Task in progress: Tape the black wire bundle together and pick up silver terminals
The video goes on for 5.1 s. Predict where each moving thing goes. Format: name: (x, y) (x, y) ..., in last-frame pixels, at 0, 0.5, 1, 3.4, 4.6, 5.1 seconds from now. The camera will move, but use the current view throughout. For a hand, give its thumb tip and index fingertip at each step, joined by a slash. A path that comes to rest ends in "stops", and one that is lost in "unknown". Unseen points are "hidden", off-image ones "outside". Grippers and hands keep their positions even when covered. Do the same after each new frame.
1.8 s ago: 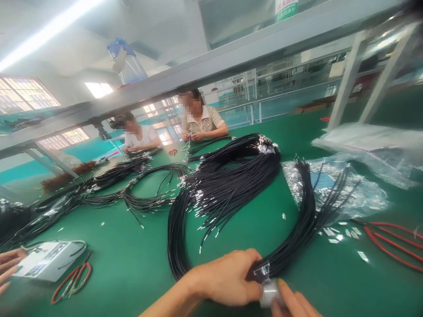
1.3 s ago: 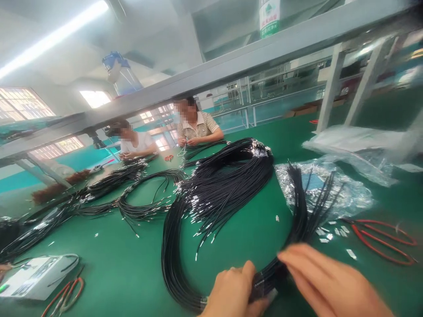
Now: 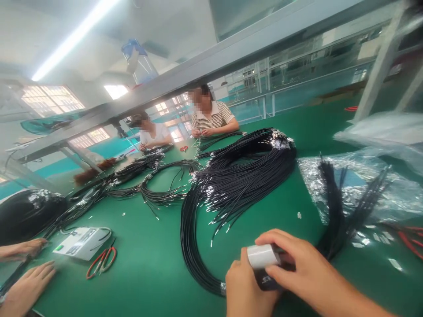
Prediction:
black wire bundle: (261, 284) (253, 292) (263, 299) (259, 302) (263, 304) (260, 297)
small roll of clear tape: (263, 256) (275, 286) (288, 316) hidden hidden hidden
left hand: (278, 289)/(260, 261) outside/(274, 302) outside/(273, 294) outside/(283, 298) outside/(273, 309) outside/(271, 301)

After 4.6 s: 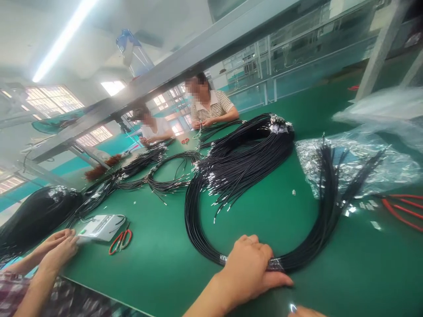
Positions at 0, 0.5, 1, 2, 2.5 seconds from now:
black wire bundle: (258, 264) (255, 258) (252, 251) stops
left hand: (295, 293)/(267, 267) (290, 275)/(265, 261) (276, 241)/(266, 246) (268, 226)/(265, 250) (267, 235)/(257, 234)

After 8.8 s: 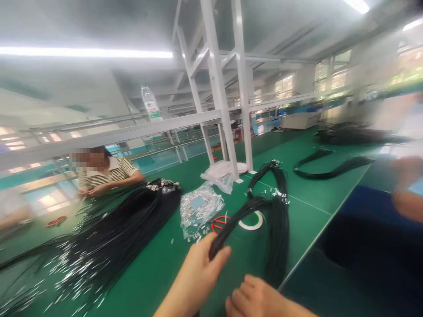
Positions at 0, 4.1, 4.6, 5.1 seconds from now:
black wire bundle: (254, 207) outside outside outside
small roll of clear tape: hidden (195, 262) (233, 201) (244, 200)
left hand: (228, 249)/(223, 257) (115, 310)/(124, 295) unknown
right hand: (230, 298)/(228, 299) (169, 281)/(161, 289) (233, 203)/(230, 199) (209, 227)/(209, 233)

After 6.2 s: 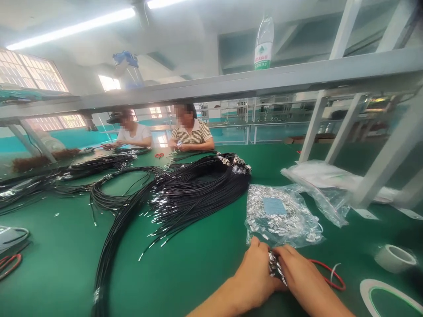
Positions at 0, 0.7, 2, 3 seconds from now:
handful of silver terminals: (276, 266) (276, 264) (309, 257) (308, 262)
left hand: (285, 295)/(274, 262) (278, 272)/(279, 268) (271, 274)/(281, 269) (288, 256)/(292, 257)
right hand: (283, 259)/(272, 261) (278, 251)/(273, 265) (297, 233)/(296, 240) (297, 233)/(293, 243)

